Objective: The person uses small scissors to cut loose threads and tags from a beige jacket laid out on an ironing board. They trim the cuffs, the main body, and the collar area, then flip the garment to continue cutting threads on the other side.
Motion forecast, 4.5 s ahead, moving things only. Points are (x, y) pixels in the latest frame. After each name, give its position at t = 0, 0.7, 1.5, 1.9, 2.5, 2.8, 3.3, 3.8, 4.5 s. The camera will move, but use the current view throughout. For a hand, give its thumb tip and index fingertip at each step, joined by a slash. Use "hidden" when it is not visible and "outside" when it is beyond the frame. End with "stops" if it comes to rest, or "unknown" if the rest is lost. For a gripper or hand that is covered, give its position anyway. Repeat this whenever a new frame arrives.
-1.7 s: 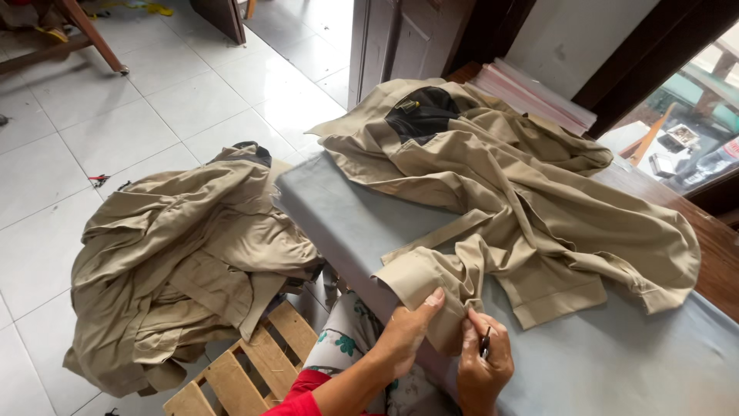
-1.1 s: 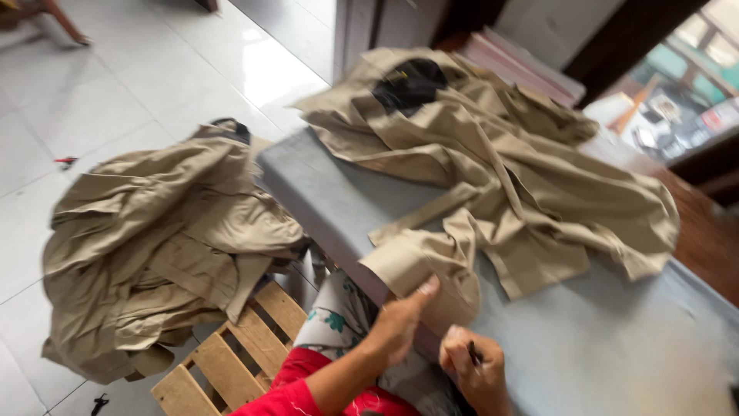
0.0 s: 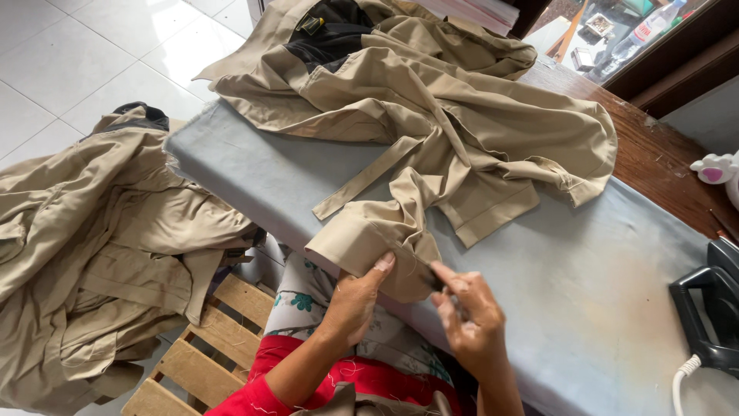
small black scissors: (441, 287) (449, 276) (419, 336) (427, 315) (436, 289) (432, 293) (454, 289) (446, 345) (425, 290)
left hand: (390, 255)/(393, 249) (390, 258)/(394, 251) (403, 271)/(405, 262) (397, 267)/(390, 237) (380, 260)/(391, 250) (409, 275)/(399, 260) (390, 268)/(395, 259) (381, 268)/(386, 264) (376, 266)/(383, 257)
right hand: (440, 298)/(438, 268) (429, 281)/(436, 255) (392, 331)/(379, 299) (364, 402)/(374, 405) (409, 281)/(422, 272) (415, 270)/(415, 265) (431, 286)/(425, 286) (419, 345)/(419, 358) (416, 292)/(420, 275)

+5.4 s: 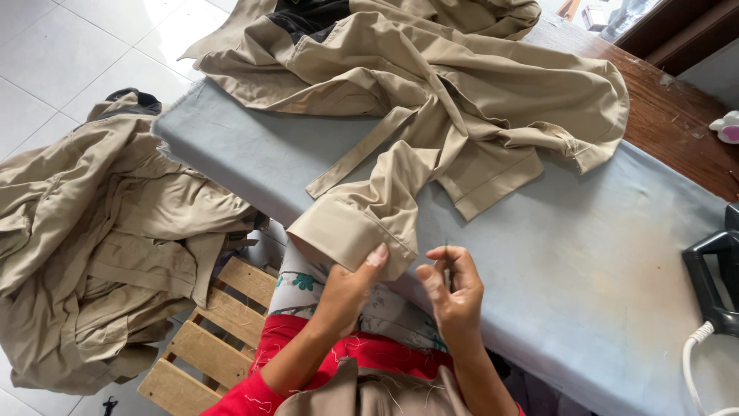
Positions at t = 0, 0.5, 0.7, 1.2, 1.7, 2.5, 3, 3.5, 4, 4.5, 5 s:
small black scissors: (447, 270) (450, 281) (430, 277) (426, 334) (434, 277) (429, 279) (437, 276) (435, 278) (432, 277) (423, 284) (440, 304)
left hand: (384, 249)/(391, 242) (388, 269)/(389, 281) (400, 274)/(390, 260) (379, 277)/(384, 265) (377, 278)/(385, 265) (378, 277)/(388, 264) (384, 282)/(392, 264) (382, 283)/(390, 262) (383, 284)/(392, 266) (387, 288)/(396, 273) (384, 283)/(388, 262)
right hand: (422, 267)/(430, 260) (423, 277)/(424, 277) (410, 265)/(413, 267) (405, 342)/(397, 327) (427, 286)/(427, 269) (418, 288)/(426, 273) (429, 282)/(426, 269) (427, 286)/(432, 272) (429, 279)/(427, 271) (408, 284)/(409, 284) (425, 307)/(428, 296)

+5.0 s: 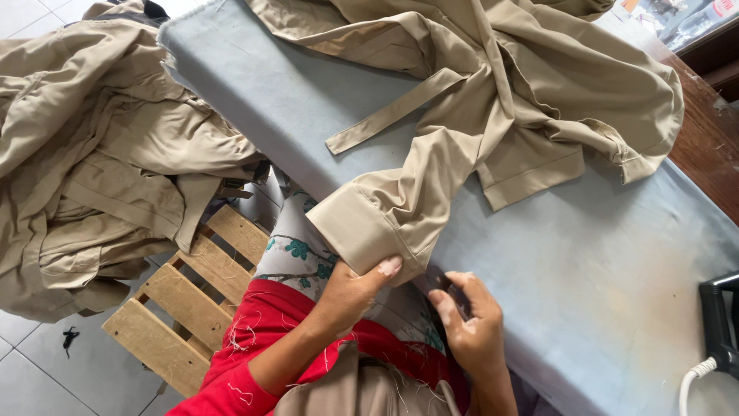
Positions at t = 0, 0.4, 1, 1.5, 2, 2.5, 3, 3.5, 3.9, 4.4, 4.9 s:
beige jacket: (492, 53) (493, 55) (492, 55) (489, 53) (496, 51) (499, 53) (503, 62) (504, 67) (502, 63) (493, 55) (495, 46)
small black scissors: (453, 294) (440, 279) (425, 295) (485, 295) (446, 246) (455, 249) (482, 273) (502, 290) (510, 284) (491, 264) (443, 263)
left hand: (397, 260)/(402, 239) (402, 265)/(407, 252) (402, 302)/(410, 298) (392, 263)/(399, 241) (364, 269)/(332, 299) (307, 184)/(347, 188) (309, 191)/(332, 187) (337, 204)/(363, 210) (358, 215)/(362, 189) (317, 168)/(351, 160) (343, 181)/(359, 167)
right hand: (436, 294)/(440, 283) (427, 279)/(437, 271) (403, 283)/(401, 266) (457, 286)/(443, 299) (426, 238)/(417, 226) (426, 247)/(448, 229) (451, 268)/(443, 262) (472, 276)/(459, 269) (485, 268)/(478, 265) (464, 254)/(460, 258) (416, 235)/(421, 223)

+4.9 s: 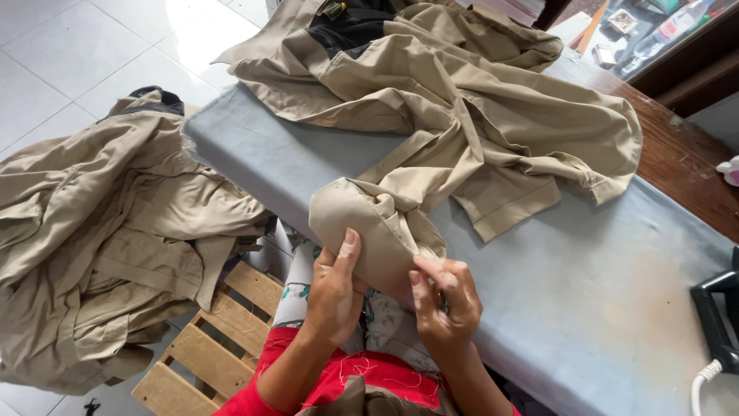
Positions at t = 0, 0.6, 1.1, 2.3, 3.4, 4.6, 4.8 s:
small black scissors: (442, 296) (453, 289) (467, 276) (464, 293) (431, 279) (480, 258) (460, 261)
left hand: (349, 234)/(361, 219) (407, 269)/(404, 289) (370, 251)/(376, 233) (404, 285)/(403, 271) (394, 278)/(403, 263) (336, 239)/(343, 227) (329, 242)/(335, 230)
right hand: (416, 274)/(419, 263) (435, 271)/(432, 283) (441, 273)/(440, 255) (434, 290)/(431, 298) (433, 287)/(426, 263) (454, 260)/(441, 255) (427, 266)/(423, 260)

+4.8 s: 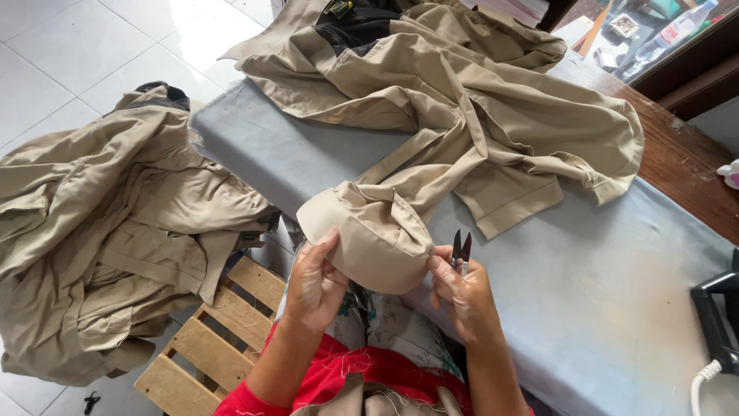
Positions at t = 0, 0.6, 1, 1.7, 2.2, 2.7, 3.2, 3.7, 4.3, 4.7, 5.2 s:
small black scissors: (461, 253) (449, 271) (455, 258) (450, 292) (447, 307) (442, 288) (448, 286) (456, 284) (434, 327) (454, 293) (460, 310)
left hand: (332, 234)/(338, 222) (385, 262)/(388, 240) (373, 254)/(379, 233) (395, 264)/(404, 247) (404, 268)/(411, 266) (405, 267)/(414, 268) (402, 269)/(412, 263) (405, 273)/(413, 264) (409, 279)/(414, 266) (418, 292)/(424, 280) (407, 281)/(411, 263)
right hand: (429, 258)/(425, 253) (417, 267)/(417, 253) (428, 257)/(421, 269) (422, 278)/(425, 281) (435, 319)/(426, 297) (435, 290)/(437, 281) (436, 290)/(437, 278) (441, 287)/(444, 276) (408, 325)/(413, 336) (435, 279)/(434, 274) (429, 301)/(432, 307)

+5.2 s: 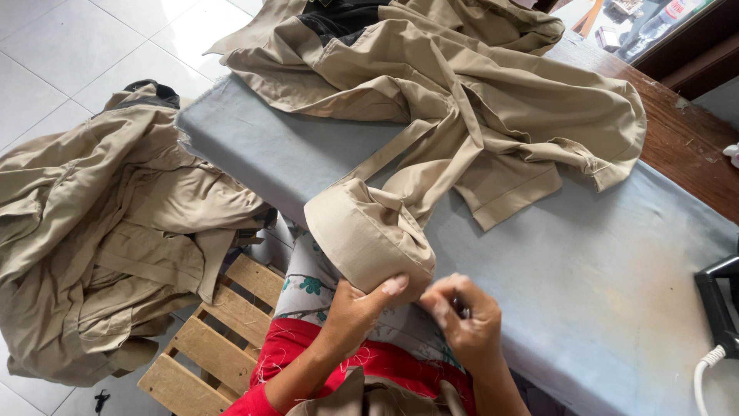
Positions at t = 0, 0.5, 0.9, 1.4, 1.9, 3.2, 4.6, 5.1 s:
beige jacket: (462, 102) (461, 100) (460, 101) (461, 103) (461, 101) (461, 103) (445, 105) (411, 102)
small black scissors: (457, 306) (450, 305) (437, 314) (428, 277) (427, 274) (446, 302) (440, 281) (447, 265)
left hand: (403, 279)/(408, 260) (404, 280)/(411, 267) (391, 268)/(399, 258) (393, 274)/(399, 255) (396, 275)/(402, 254) (385, 273)/(400, 259) (328, 256)/(328, 259) (331, 278)/(341, 275)
right hand: (426, 298)/(429, 304) (426, 295)/(421, 296) (418, 331)/(414, 293) (432, 286)/(431, 264) (432, 283)/(427, 262) (415, 295)/(435, 278) (425, 285)/(425, 285) (434, 253)/(434, 259)

